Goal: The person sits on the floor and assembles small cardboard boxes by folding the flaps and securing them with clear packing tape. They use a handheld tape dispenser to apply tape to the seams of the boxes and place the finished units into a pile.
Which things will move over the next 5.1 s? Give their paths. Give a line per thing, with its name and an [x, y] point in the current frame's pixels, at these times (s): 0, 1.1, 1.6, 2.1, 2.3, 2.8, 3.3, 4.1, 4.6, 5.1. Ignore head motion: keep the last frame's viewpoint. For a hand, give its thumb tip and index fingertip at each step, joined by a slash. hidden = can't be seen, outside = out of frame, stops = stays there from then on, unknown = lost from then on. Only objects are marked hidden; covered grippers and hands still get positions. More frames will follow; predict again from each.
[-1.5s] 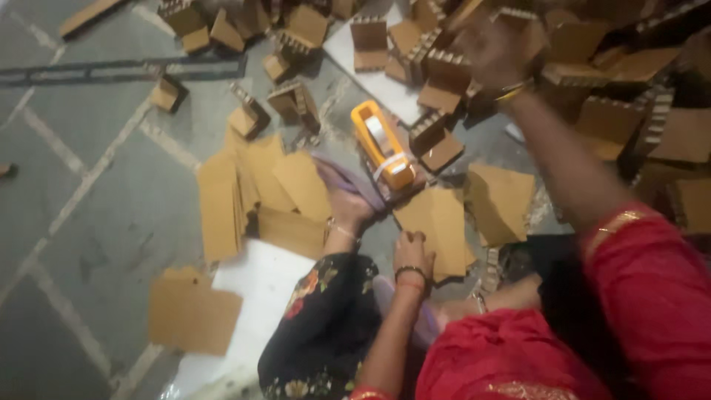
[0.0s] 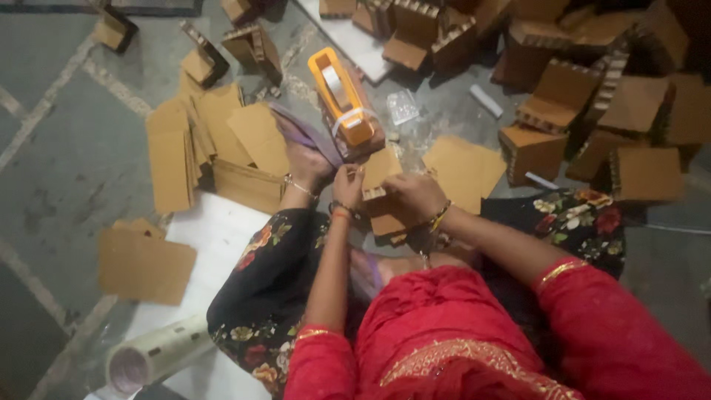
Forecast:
honeycomb cardboard corner piece: [388, 208] [377, 211] [388, 202] [395, 210] [393, 212] [394, 210] [400, 204] [404, 200] [404, 192] [405, 191]
flat tan cardboard sheet: [464, 169] [464, 169] [458, 170] [425, 208] [402, 213] [404, 213] [414, 205] hidden hidden hidden
left hand: [361, 172]/[358, 169] [374, 212]/[362, 188] [367, 198]/[370, 181] [376, 201]/[377, 187] [379, 201]/[379, 187] [395, 209]/[388, 190] [399, 204]/[392, 190] [395, 199]/[389, 181] [385, 196]/[387, 175] [386, 196]/[387, 175]
right hand: [388, 204]/[389, 193] [384, 207]/[378, 191] [451, 199]/[453, 155] [440, 204]/[435, 194] [396, 200]/[386, 195] [390, 217]/[382, 200] [404, 205]/[404, 170] [411, 195]/[410, 173] [381, 127]/[382, 128] [420, 179]/[429, 171]

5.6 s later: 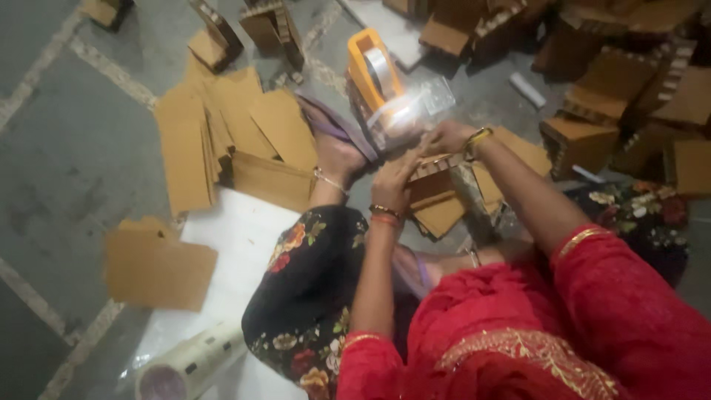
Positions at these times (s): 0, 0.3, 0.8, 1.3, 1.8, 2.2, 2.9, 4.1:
honeycomb cardboard corner piece: [432, 178] [433, 188] [420, 179] [422, 181] [426, 177] [422, 182] [433, 177] [424, 162]
flat tan cardboard sheet: [464, 186] [434, 171] [447, 194] [455, 186] [454, 189] [453, 192] hidden hidden
left hand: [405, 180]/[418, 162] [410, 184]/[420, 174] [404, 190]/[364, 162] [410, 187]/[416, 168] [415, 180]/[413, 163] [401, 179]/[408, 165] [414, 181]/[419, 150] [410, 184]/[400, 157]
right hand: [423, 153]/[421, 148] [442, 150]/[436, 140] [424, 166]/[416, 146] [397, 101]/[406, 100] [427, 173]/[439, 168] [404, 135]/[407, 132] [434, 186]/[432, 163] [436, 173]/[447, 144]

